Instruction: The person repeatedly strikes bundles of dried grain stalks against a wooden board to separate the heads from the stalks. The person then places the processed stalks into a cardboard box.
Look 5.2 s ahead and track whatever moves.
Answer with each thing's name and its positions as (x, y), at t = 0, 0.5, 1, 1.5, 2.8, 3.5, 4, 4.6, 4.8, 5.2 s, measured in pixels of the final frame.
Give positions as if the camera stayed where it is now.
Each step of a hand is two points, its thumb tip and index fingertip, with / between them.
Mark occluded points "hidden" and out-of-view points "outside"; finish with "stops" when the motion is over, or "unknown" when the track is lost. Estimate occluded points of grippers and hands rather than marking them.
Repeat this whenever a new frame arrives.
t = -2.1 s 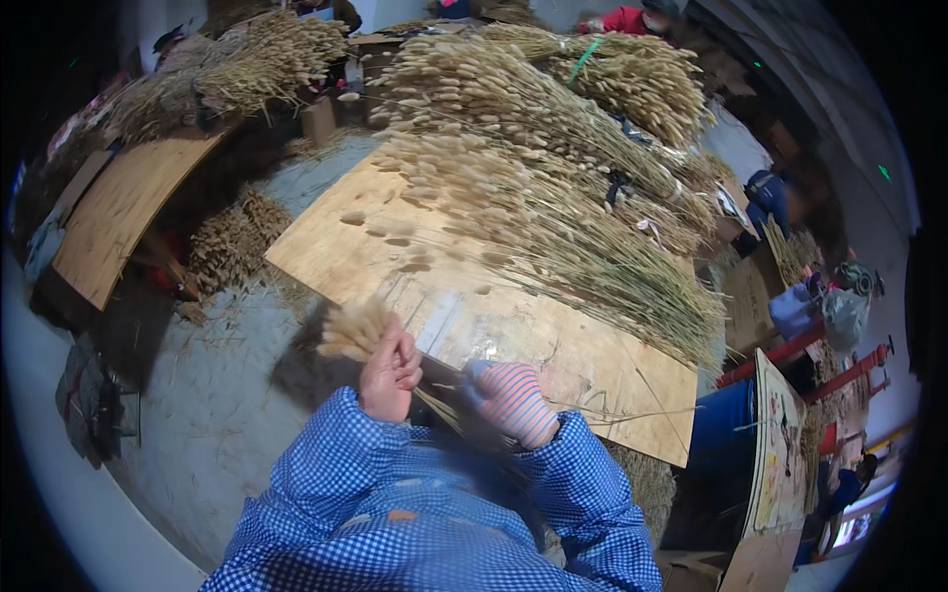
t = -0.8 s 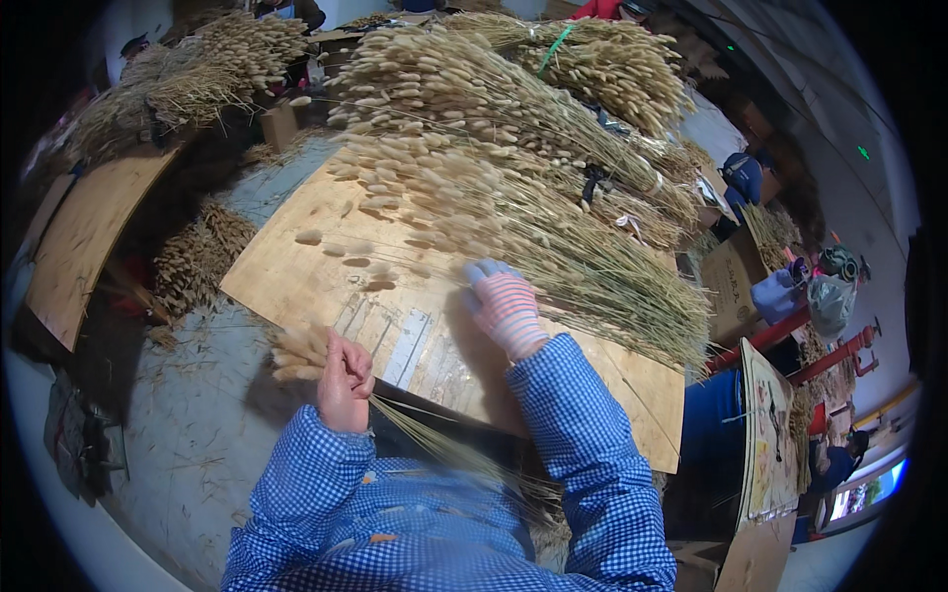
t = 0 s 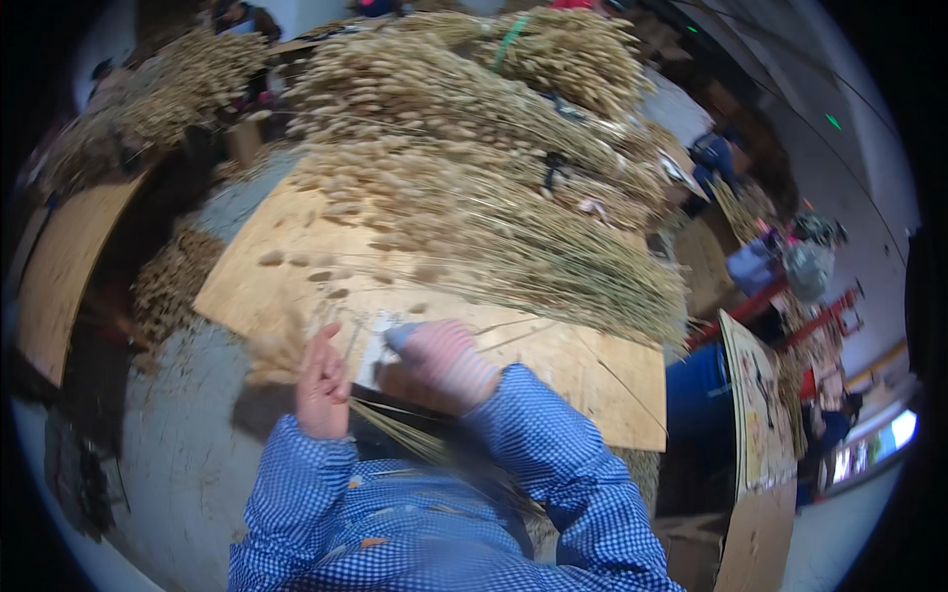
small bunch of dried bunny-tail grass: (344, 397) (304, 436) (234, 449) (235, 441) (346, 436) (350, 418) (363, 391) (325, 414) (308, 409) (324, 412)
left hand: (317, 342)/(334, 328) (244, 377)/(264, 413) (167, 408)/(188, 422) (185, 391)/(191, 403) (298, 377)/(321, 414) (309, 358)/(331, 396) (368, 345)/(387, 338) (271, 357)/(299, 384) (252, 356)/(277, 381) (271, 352)/(293, 386)
right hand: (394, 361)/(404, 349) (489, 344)/(495, 335) (587, 310)/(593, 310) (557, 314)/(565, 303) (576, 366)/(574, 357) (479, 293)/(478, 285) (394, 367)/(383, 347) (597, 385)/(597, 378) (647, 380)/(653, 383) (456, 283)/(458, 276)

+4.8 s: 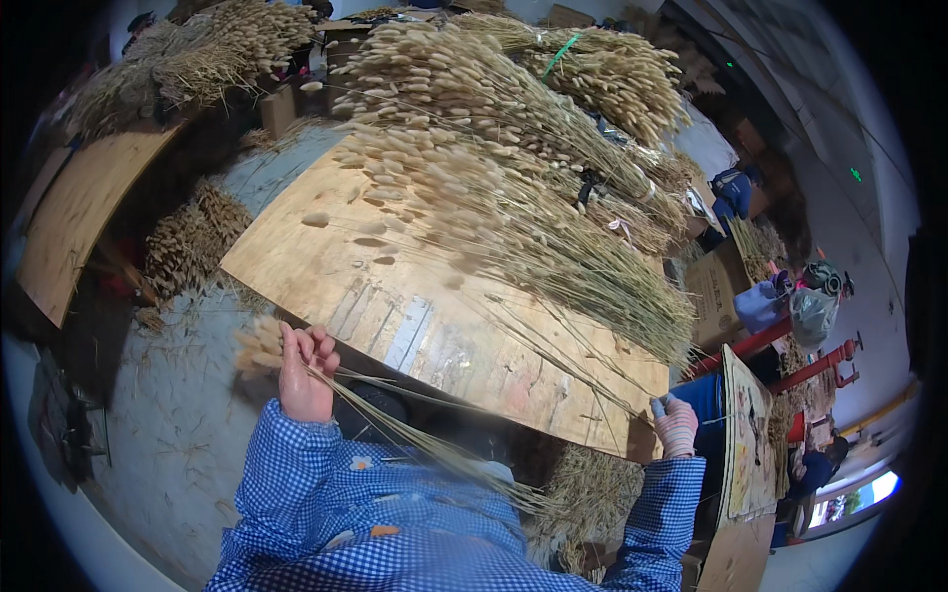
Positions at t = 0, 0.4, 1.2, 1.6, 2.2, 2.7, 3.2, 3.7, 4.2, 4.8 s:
small bunch of dried bunny-tail grass: (332, 383) (349, 388) (365, 384) (362, 397) (348, 394) (347, 397) (356, 407) (330, 388) (365, 427) (379, 446)
left hand: (280, 322)/(304, 351) (302, 321)/(321, 358) (350, 321)/(366, 336) (311, 322)/(328, 373) (297, 321)/(310, 364) (302, 326)/(311, 359) (320, 340)/(328, 377) (325, 351)/(331, 377) (329, 358)/(333, 396) (348, 369)/(348, 413)
right hand: (653, 397)/(658, 401) (493, 279)/(494, 273) (414, 365)/(407, 354) (565, 396)/(562, 391) (678, 407)/(677, 408) (621, 315)/(620, 296) (591, 280)/(599, 269) (586, 272)/(593, 263) (671, 259)/(674, 250) (643, 316)/(641, 309)

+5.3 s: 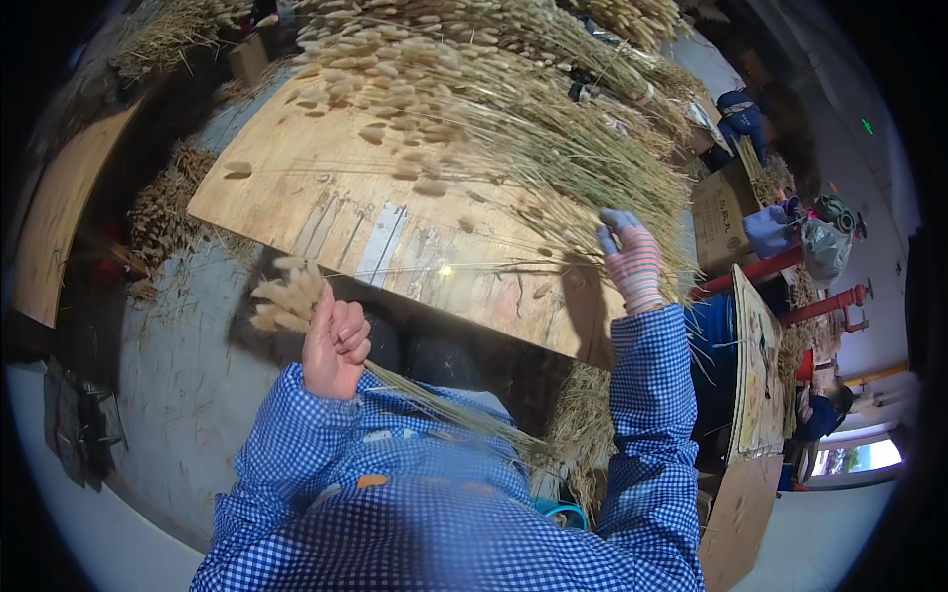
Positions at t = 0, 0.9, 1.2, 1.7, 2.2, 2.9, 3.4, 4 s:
small bunch of dried bunny-tail grass: (361, 364) (327, 384) (326, 373) (324, 356) (323, 363) (326, 357) (330, 368) (257, 363)
left hand: (323, 284)/(329, 332) (285, 332)/(314, 335) (289, 324)/(323, 321) (313, 308)/(330, 298) (292, 307)/(322, 313) (286, 293)/(321, 289) (274, 297)/(295, 328) (181, 312)/(198, 328)
right hand: (601, 228)/(604, 214) (391, 297)/(378, 277) (364, 297)/(349, 283) (344, 318)/(334, 299) (367, 282)/(363, 266) (404, 308)/(404, 293) (497, 275)/(506, 279) (595, 215)/(595, 225)

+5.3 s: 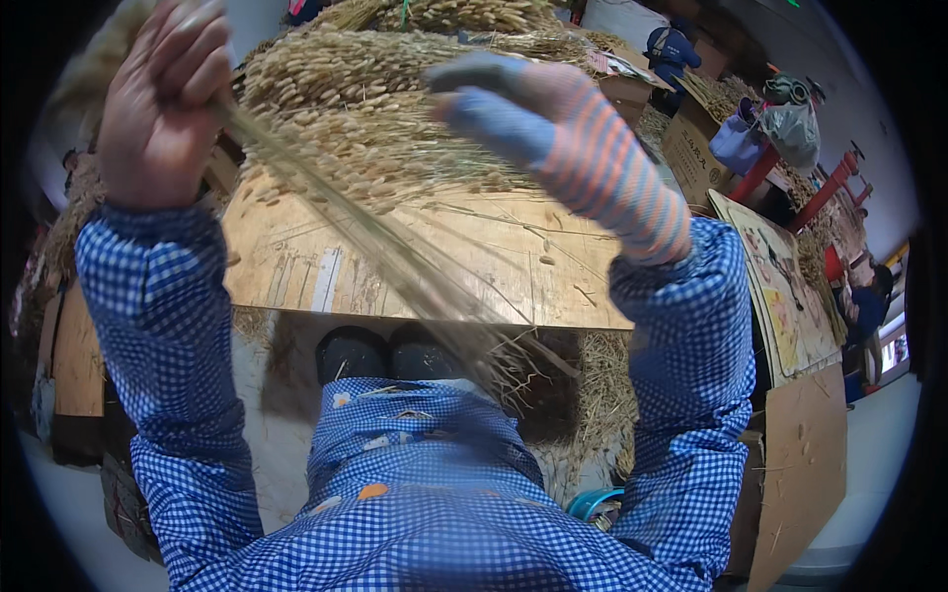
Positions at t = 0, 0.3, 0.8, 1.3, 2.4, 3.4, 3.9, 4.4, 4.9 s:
small bunch of dried bunny-tail grass: (267, 145) (333, 127) (434, 289) (416, 319) (394, 335) (387, 346) (382, 341) (384, 337) (377, 311)
left hand: (157, 15)/(145, 59) (251, 10)/(272, 50) (405, 238)/(446, 242) (387, 293)/(440, 311) (398, 338)/(421, 285) (396, 322)/(427, 286) (386, 333)/(423, 292) (389, 332)/(428, 332) (384, 292)/(433, 307)
right hand: (451, 124)/(444, 105) (417, 206)/(425, 215) (497, 323)/(497, 314) (473, 361)/(473, 371) (408, 356)/(403, 331) (398, 352)/(393, 324) (374, 333)/(363, 314) (424, 285)/(416, 262) (432, 360)/(426, 356)

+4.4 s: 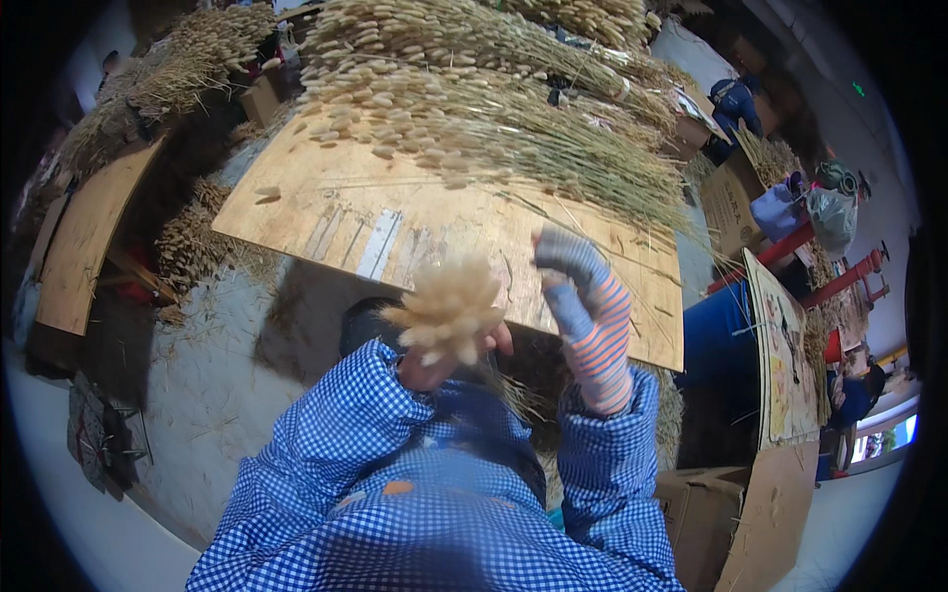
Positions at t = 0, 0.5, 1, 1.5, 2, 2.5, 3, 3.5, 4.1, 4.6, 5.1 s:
small bunch of dried bunny-tail grass: (458, 329) (450, 297) (469, 319) (458, 346) (413, 336) (405, 351) (397, 365) (396, 357) (397, 374) (396, 365) (401, 330)
left hand: (470, 325)/(502, 331) (479, 282)/(518, 309) (485, 308)/(507, 321) (422, 347)/(482, 311) (424, 302)/(444, 317) (333, 265)/(344, 311) (292, 258)/(304, 297) (353, 285)/(383, 335) (344, 300)/(364, 356) (351, 300)/(371, 362) (434, 308)/(447, 307)
right hand: (535, 289)/(529, 260) (491, 359)/(482, 353) (498, 369)/(496, 357) (498, 372)/(501, 325) (426, 347)/(421, 273) (432, 374)/(426, 367) (416, 400)/(418, 376) (421, 393)/(420, 372) (448, 396)/(448, 383) (544, 348)/(546, 347) (495, 373)/(489, 371)

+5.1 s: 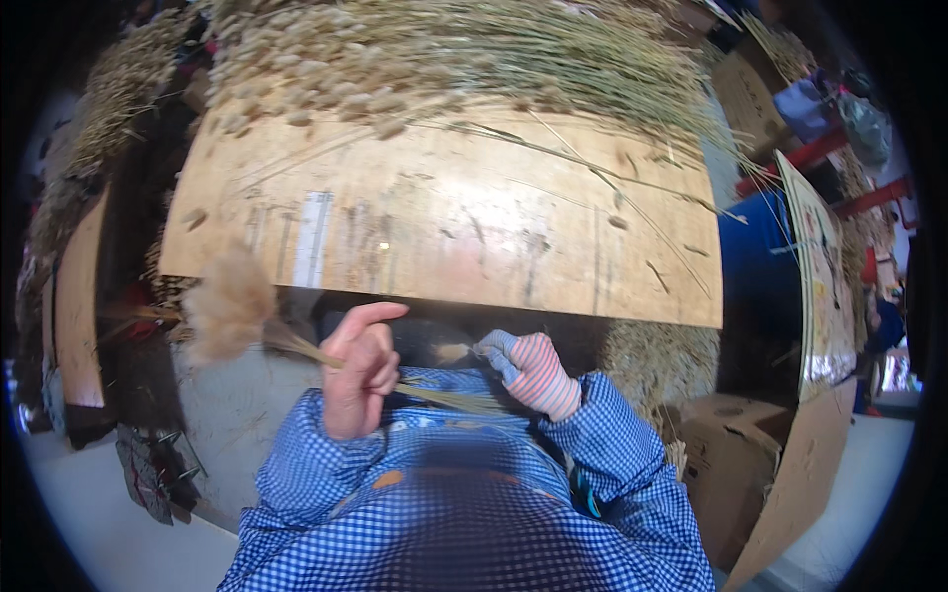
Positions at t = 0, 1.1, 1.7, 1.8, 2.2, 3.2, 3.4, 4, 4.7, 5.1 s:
small bunch of dried bunny-tail grass: (341, 366) (290, 358) (316, 348) (323, 354) (318, 353) (303, 345) (298, 345) (296, 351) (289, 351) (308, 344)
single thin grass stalk with fluffy head: hidden hidden hidden hidden hidden (513, 195) (538, 271) (571, 292) (560, 269) (454, 264)
left hand: (373, 331)/(398, 311) (304, 319)/(331, 379) (295, 315)/(339, 361) (299, 315)/(352, 350) (292, 311)/(355, 351) (284, 296)/(318, 279) (275, 295)/(308, 268) (240, 297)/(270, 328) (230, 304)/(265, 338) (265, 295)/(299, 331)
right hand: (489, 355)/(484, 350) (391, 364)/(385, 351) (391, 393)/(392, 374) (401, 394)/(399, 379) (400, 335)/(394, 310) (440, 251)/(434, 236) (454, 276)/(448, 262) (548, 289)/(539, 274) (530, 244)/(509, 218) (395, 306)/(401, 292)

